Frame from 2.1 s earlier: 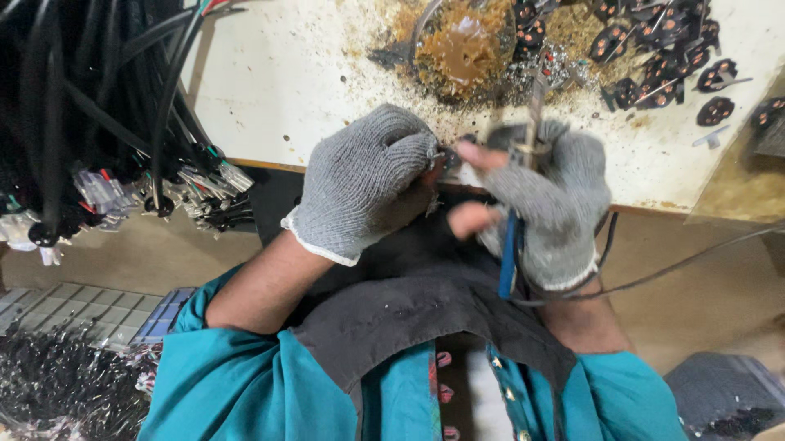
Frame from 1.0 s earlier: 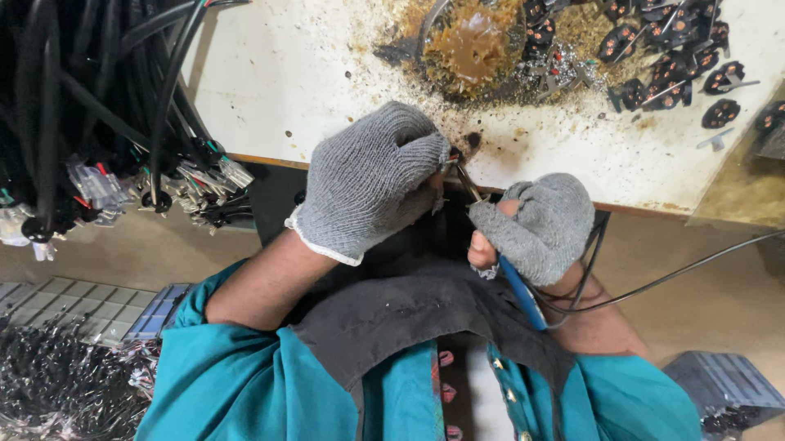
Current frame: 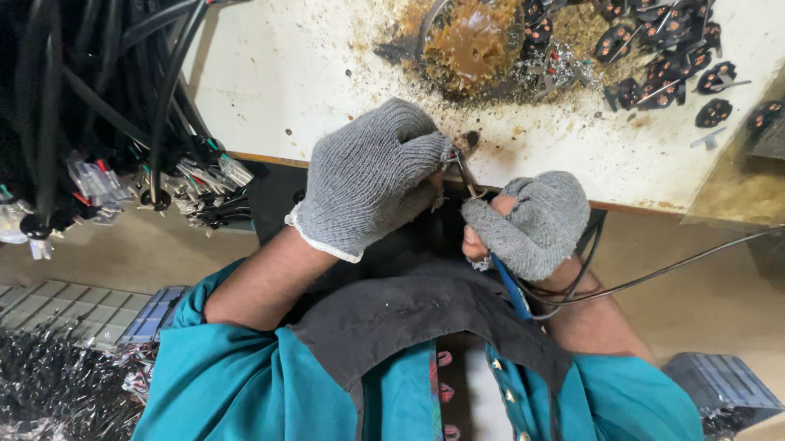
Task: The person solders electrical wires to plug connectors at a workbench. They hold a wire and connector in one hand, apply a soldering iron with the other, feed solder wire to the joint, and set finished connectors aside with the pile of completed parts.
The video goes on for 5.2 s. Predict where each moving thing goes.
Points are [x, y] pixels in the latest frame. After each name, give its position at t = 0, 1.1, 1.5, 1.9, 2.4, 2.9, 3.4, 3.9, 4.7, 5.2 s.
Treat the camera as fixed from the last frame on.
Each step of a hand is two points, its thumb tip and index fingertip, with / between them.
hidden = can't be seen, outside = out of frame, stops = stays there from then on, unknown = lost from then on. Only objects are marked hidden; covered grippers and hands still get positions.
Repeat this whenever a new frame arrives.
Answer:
blue-handled soldering iron: [488, 235] [697, 92] [576, 166] [547, 148] [538, 174] [543, 174] [549, 177] [604, 212] [575, 231] [562, 242]
black cable with plug connector: [451, 156] [451, 155] [450, 155] [451, 156] [399, 179] hidden hidden hidden hidden hidden
black round plug connector: [612, 43] [620, 41] [559, 82] [505, 118] [493, 125] [495, 130] [481, 141] stops
black cable with colored wires: hidden hidden hidden hidden hidden hidden hidden [440, 206] [444, 209] [440, 189]
left hand: [435, 182]/[445, 151] [436, 174]/[442, 148] [438, 184]/[439, 157] [437, 177]/[441, 150] [353, 213]/[350, 177] [227, 96]/outside [178, 134]/[136, 75] [396, 239]/[402, 214] [440, 221]/[439, 208] [418, 210]/[431, 186]
right hand: [466, 213]/[483, 238] [608, 59]/[667, 15] [524, 152]/[525, 153] [501, 145]/[521, 135] [493, 145]/[501, 160] [496, 146]/[514, 152] [478, 173]/[499, 159] [501, 227]/[516, 211] [488, 239]/[490, 217] [488, 218]/[484, 214]

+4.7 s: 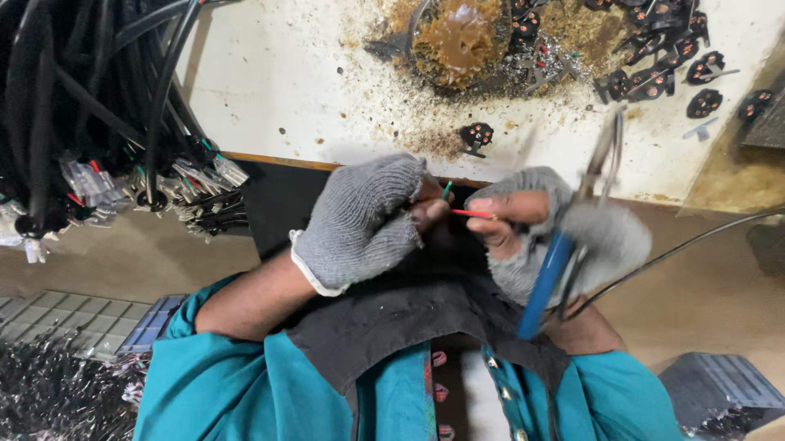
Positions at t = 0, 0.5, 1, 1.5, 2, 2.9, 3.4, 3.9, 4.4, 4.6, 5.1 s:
blue-handled soldering iron: [570, 227] [559, 238] [562, 227] [564, 197] [560, 196] [547, 149] [533, 174] [525, 208] [510, 229] [494, 228] [502, 229]
black cable with colored wires: [439, 206] [435, 187] [422, 207] [426, 197] [429, 198] [381, 75] [410, 178] [436, 172] [435, 168] stops
left hand: [435, 217]/[433, 204] [413, 207]/[425, 182] [432, 230]/[432, 214] [427, 219]/[420, 178] [437, 212]/[433, 190] [416, 74]/[390, 60] [415, 190]/[411, 167] [427, 179]/[425, 164] [429, 184]/[422, 167] [429, 186]/[424, 163] [436, 180]/[424, 165]
right hand: [485, 236]/[486, 214] [484, 216]/[480, 212] [465, 207]/[473, 214] [471, 191]/[476, 187] [465, 198]/[474, 185] [496, 139]/[502, 149] [432, 185]/[500, 175] [489, 233]/[515, 184] [482, 215]/[489, 217] [469, 232]/[480, 229] [477, 224]/[480, 228]

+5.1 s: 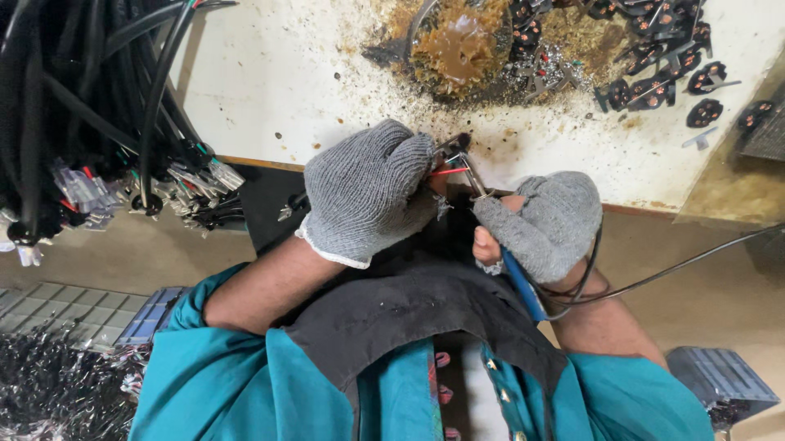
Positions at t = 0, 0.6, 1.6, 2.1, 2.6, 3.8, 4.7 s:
blue-handled soldering iron: [499, 233] [504, 238] [573, 208] [542, 188] [605, 197] [552, 190] [578, 215]
black round plug connector: [454, 146] [454, 146] [454, 148] [455, 146] [438, 154] [424, 129] [456, 157]
black cable with colored wires: [435, 169] [436, 169] [437, 168] [438, 169] [413, 182] [435, 196] [437, 196]
left hand: [434, 185]/[422, 170] [433, 186]/[421, 166] [440, 181]/[429, 160] [440, 191]/[430, 159] [406, 215]/[420, 171] [426, 217]/[424, 182] [436, 216]/[428, 206]
right hand: [475, 227]/[478, 231] [486, 210]/[504, 241] [527, 223]/[536, 200] [484, 172]/[482, 154] [514, 177]/[529, 167] [463, 212]/[475, 196] [472, 207]/[491, 195]

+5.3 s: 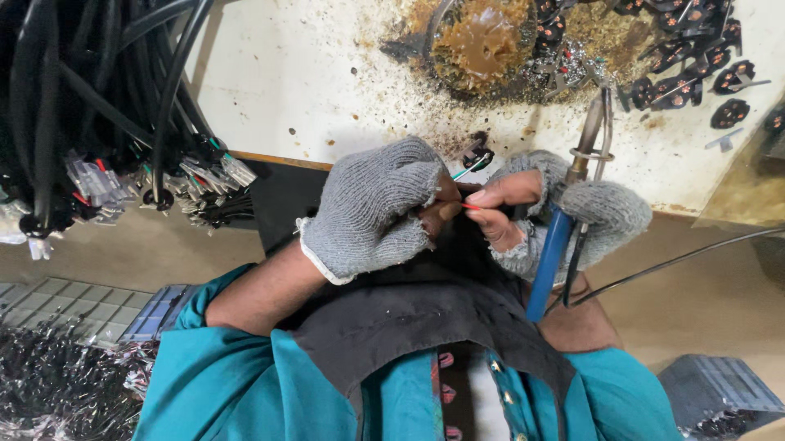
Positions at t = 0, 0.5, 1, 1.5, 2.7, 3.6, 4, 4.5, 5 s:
blue-handled soldering iron: [568, 203] [594, 216] [589, 194] [595, 220] [524, 178] [506, 244] [501, 238] [518, 239] [499, 244]
black round plug connector: [477, 157] [440, 79] outside [467, 143] [453, 151] [458, 150] stops
black cable with colored wires: [456, 196] [414, 176] [396, 61] [414, 203] [447, 162] [448, 157] stops
left hand: [447, 216]/[444, 201] [428, 187]/[398, 188] [428, 72]/[400, 69] [434, 220]/[415, 202] [435, 179]/[434, 157] [443, 173]/[442, 143] [444, 184]/[444, 142] [443, 179]/[443, 144] [449, 168]/[446, 144]
right hand: [466, 214]/[482, 194] [495, 193]/[509, 187] [507, 162]/[519, 159] [487, 184]/[500, 172] [460, 167]/[485, 164] [486, 218]/[497, 240] [474, 245]/[473, 241] [489, 243]/[500, 224] [475, 235]/[498, 260]

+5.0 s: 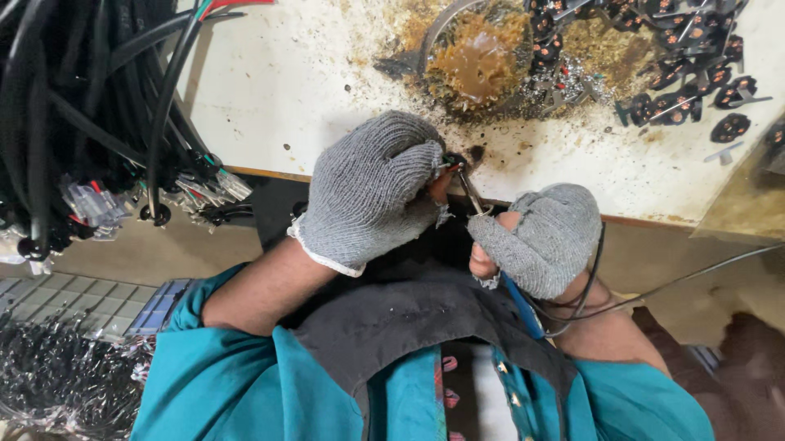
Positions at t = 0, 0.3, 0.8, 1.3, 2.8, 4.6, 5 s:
blue-handled soldering iron: [495, 247] [495, 250] [617, 250] [784, 186] [583, 197] [523, 224] [526, 190]
black round plug connector: [730, 127] [730, 127] [730, 127] [739, 123] hidden hidden [481, 147]
left hand: [443, 179]/[440, 157] [443, 180]/[439, 159] [439, 181]/[437, 158] [440, 183]/[430, 166] [441, 186]/[444, 154] [619, 176]/[753, 135] [191, 99]/[137, 57]
right hand: [472, 238]/[495, 262] [472, 246]/[500, 266] [570, 226]/[591, 230] [712, 154]/[767, 140] [516, 161]/[549, 160] [493, 151]/[501, 148] [508, 152]/[510, 142]

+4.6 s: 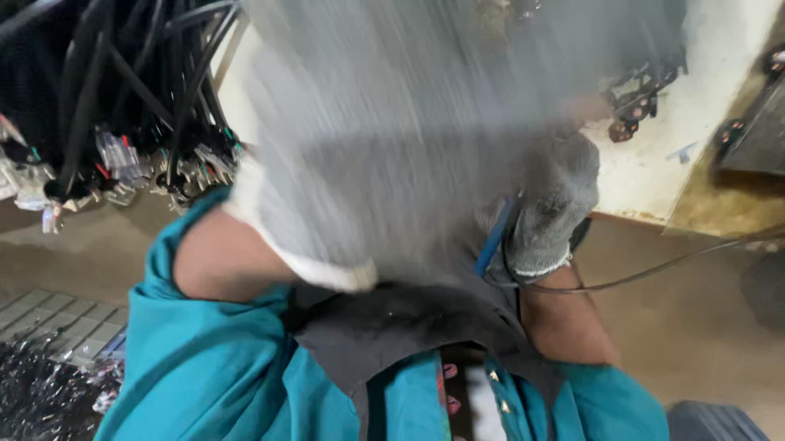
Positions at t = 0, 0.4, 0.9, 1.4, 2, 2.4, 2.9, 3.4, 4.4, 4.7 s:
blue-handled soldering iron: [509, 214] [511, 183] [515, 188] [513, 189] [551, 219] [555, 229] [550, 235] [556, 217] [557, 220] [546, 241]
black cable with colored wires: hidden hidden [85, 24] [87, 15] [435, 200] [430, 206] [429, 220] [434, 202] [435, 206] [441, 204]
left hand: [573, 108]/[656, 50] [227, 75]/[192, 29] [109, 71]/[91, 52] [109, 93]/[104, 71] [422, 207]/[438, 200] [412, 218]/[421, 197] [427, 241]/[437, 201] [430, 214]/[427, 194] [429, 211]/[432, 200] [421, 207]/[438, 187]
right hand: [482, 149]/[488, 145] [495, 148]/[497, 140] [457, 168]/[481, 174] [455, 171]/[481, 171] [474, 214]/[494, 195] [470, 231]/[481, 212] [459, 240]/[474, 220] [470, 203]/[479, 203] [467, 209]/[482, 202] [466, 208]/[469, 201]

